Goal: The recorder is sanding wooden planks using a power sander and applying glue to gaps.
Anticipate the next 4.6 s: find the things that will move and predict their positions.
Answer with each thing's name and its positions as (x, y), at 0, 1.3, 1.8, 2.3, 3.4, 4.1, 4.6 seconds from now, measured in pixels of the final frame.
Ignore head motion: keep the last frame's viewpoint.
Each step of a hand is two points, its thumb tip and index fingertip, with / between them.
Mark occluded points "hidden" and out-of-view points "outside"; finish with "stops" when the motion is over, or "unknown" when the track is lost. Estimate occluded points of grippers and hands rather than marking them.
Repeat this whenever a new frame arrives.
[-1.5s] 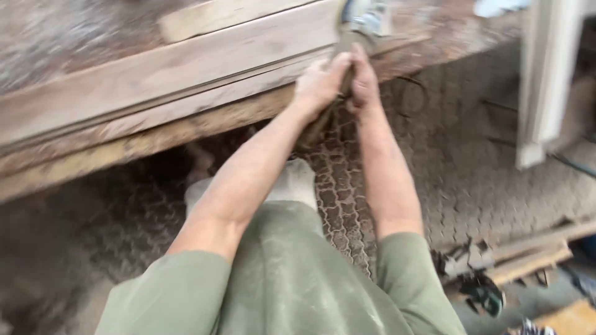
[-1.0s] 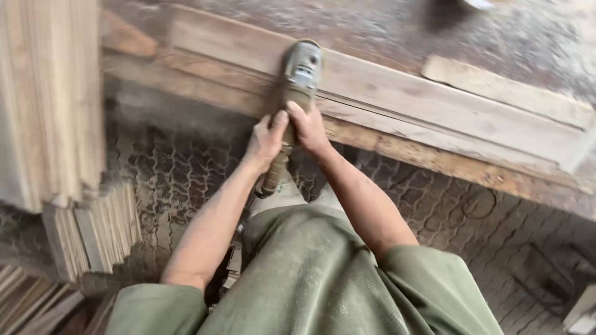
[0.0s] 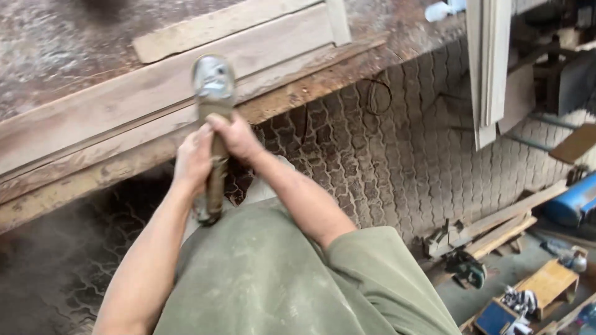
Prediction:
power sander with round disc: (215, 116) outside (190, 145) (359, 102) (386, 12) (388, 17) (388, 17)
long grooved wooden plank: (154, 93) (154, 93) (154, 93) (154, 93) (154, 93) (154, 93) (121, 95)
left hand: (209, 124)/(220, 134) outside (193, 170)/(191, 172) (353, 163)/(332, 140) (384, 183)/(361, 176) (268, 204)/(257, 210) (278, 250)/(293, 244)
right hand: (200, 118)/(204, 115) outside (186, 159)/(191, 152) (358, 110)/(353, 98) (390, 38)/(374, 31) (315, 62)/(314, 43) (116, 114)/(139, 94)

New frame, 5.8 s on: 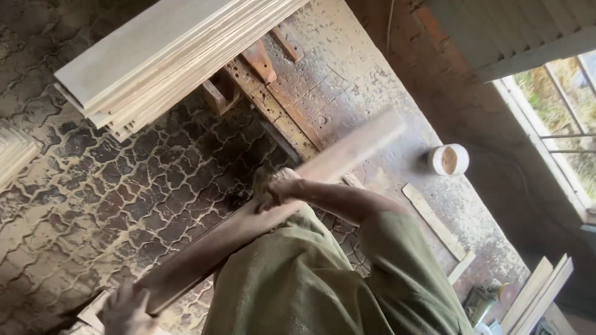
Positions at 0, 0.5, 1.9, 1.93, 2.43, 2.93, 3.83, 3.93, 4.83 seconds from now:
long grooved wooden plank: (265, 207) (272, 86) (276, 64) (275, 63) (266, 73) (179, 79) stops
white tub of sawdust: (449, 160) (449, 160) (449, 160) (449, 160) (449, 160) (449, 160) (449, 160) (449, 160) (479, 215)
left hand: (162, 310)/(149, 290) (193, 162)/(172, 159) (36, 127)/(47, 127) (42, 115)/(48, 115) (116, 61)/(97, 58) unknown
right hand: (261, 210)/(271, 197) (261, 62)/(266, 46) (305, 35)/(307, 39) (305, 35)/(307, 40) (306, 38)/(305, 43) (297, 97)/(301, 98) (249, 321)/(247, 319) (269, 333)/outside outside

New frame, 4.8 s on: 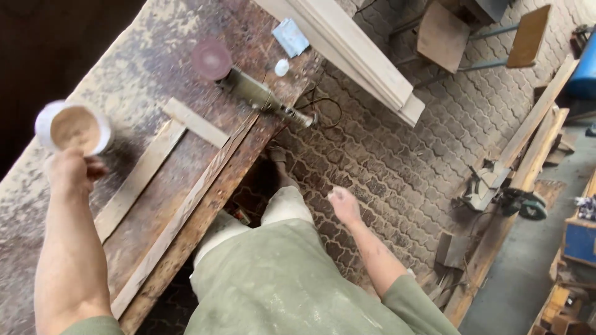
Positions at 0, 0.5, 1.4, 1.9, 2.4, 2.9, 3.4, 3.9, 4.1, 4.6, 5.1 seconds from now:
long pale grooved wooden plank: (349, 42) (316, 7) (303, 25) (228, 254) outside (177, 204) (145, 246) (122, 265) (123, 258) (131, 253) (175, 218)
white tub of sawdust: (74, 129) (188, 24) (178, 31) stops
left hand: (75, 145)/(81, 147) (175, 43)/(181, 51) (258, 271)/(266, 273) (270, 292)/(261, 255) outside (164, 265)/(140, 291) (155, 242)/(135, 241) (128, 280)/(110, 269) (129, 276)/(111, 270) (143, 258)/(123, 257) (207, 189)/(196, 196)
right hand: (332, 195)/(334, 188) (351, 68)/(367, 36) (380, 112)/(390, 74) (354, 193)/(330, 173) (321, 255)/(295, 247) (247, 179)/(225, 174) (234, 165)/(232, 171) (178, 225)/(181, 234) (202, 238)/(205, 235) (237, 197)/(244, 202) (279, 71)/(283, 50)

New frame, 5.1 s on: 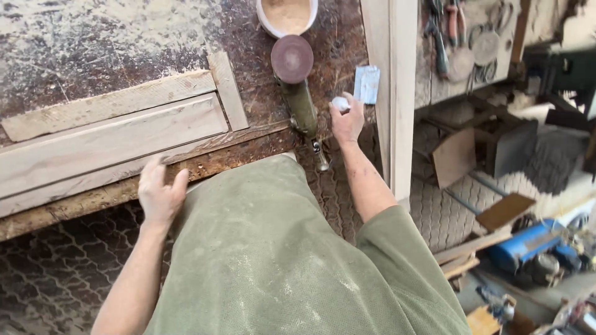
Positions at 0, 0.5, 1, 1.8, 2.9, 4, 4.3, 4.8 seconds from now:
small white glue bottle: (341, 104) (272, 123) (180, 133) (182, 136) (142, 148) (194, 131) (194, 128) (150, 153)
left hand: (186, 165)/(170, 164) (274, 133)/(273, 140) (188, 131)/(182, 141) (187, 134)/(184, 144) (148, 148)/(147, 158) (196, 132)/(194, 132) (196, 129)/(197, 131) (157, 153)/(149, 149)
right hand: (332, 104)/(349, 90) (265, 136)/(272, 116) (234, 137)/(233, 118) (238, 115)/(250, 117) (232, 110)/(247, 116) outside (283, 8)/(284, 3) (269, 9)/(271, 19)

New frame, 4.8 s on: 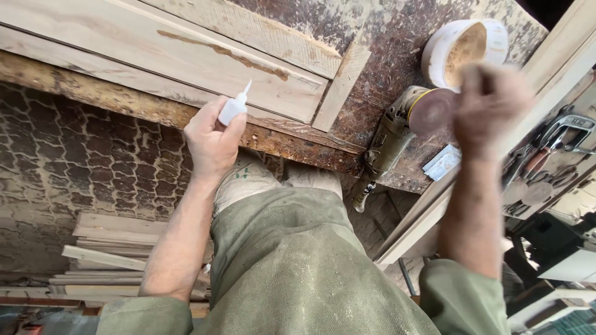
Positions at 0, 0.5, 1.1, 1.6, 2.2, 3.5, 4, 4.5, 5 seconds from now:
small white glue bottle: (234, 109) (243, 169) (282, 174) (203, 122) outside outside (101, 29) (298, 103) (288, 99)
folded light blue sandpaper: (441, 163) (441, 163) (453, 158) (446, 177) (235, 62) (206, 45) (332, 90) (354, 98) (353, 97)
left hand: (240, 113)/(235, 103) (249, 186)/(248, 156) (284, 185)/(284, 165) (210, 121)/(210, 130) (116, 2)/outside outside (122, 36)/(112, 32) (313, 106)/(292, 109) (301, 100)/(282, 108)
right hand: (462, 62)/(456, 72) (269, 179)/(275, 161) (439, 151)/(466, 160) (441, 184)/(452, 166) (240, 73)/(240, 49) (202, 56)/(202, 37) (319, 98)/(331, 81) (350, 105)/(360, 86) (348, 105)/(360, 86)

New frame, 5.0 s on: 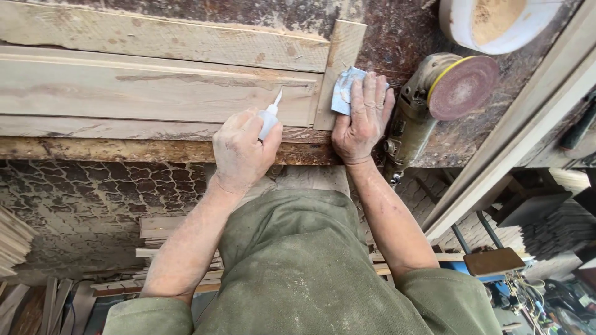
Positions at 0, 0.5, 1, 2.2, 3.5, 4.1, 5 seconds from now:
small white glue bottle: (267, 121) (245, 120) (231, 119) (179, 118) (268, 115) (68, 282) (291, 225)
folded light blue sandpaper: (349, 91) (347, 91) (346, 91) (346, 91) (345, 91) (104, 110) (493, 199)
left hand: (282, 119)/(263, 132) (260, 117)/(244, 130) (244, 118)/(230, 129) (189, 116)/(182, 128) (280, 117)/(267, 122) (89, 276)/(64, 275) (300, 242)/(300, 213)
right hand: (344, 103)/(353, 78) (343, 105)/(351, 79) (343, 105)/(351, 79) (344, 107)/(349, 79) (342, 105)/(349, 79) (140, 117)/(100, 98) (451, 199)/(499, 197)

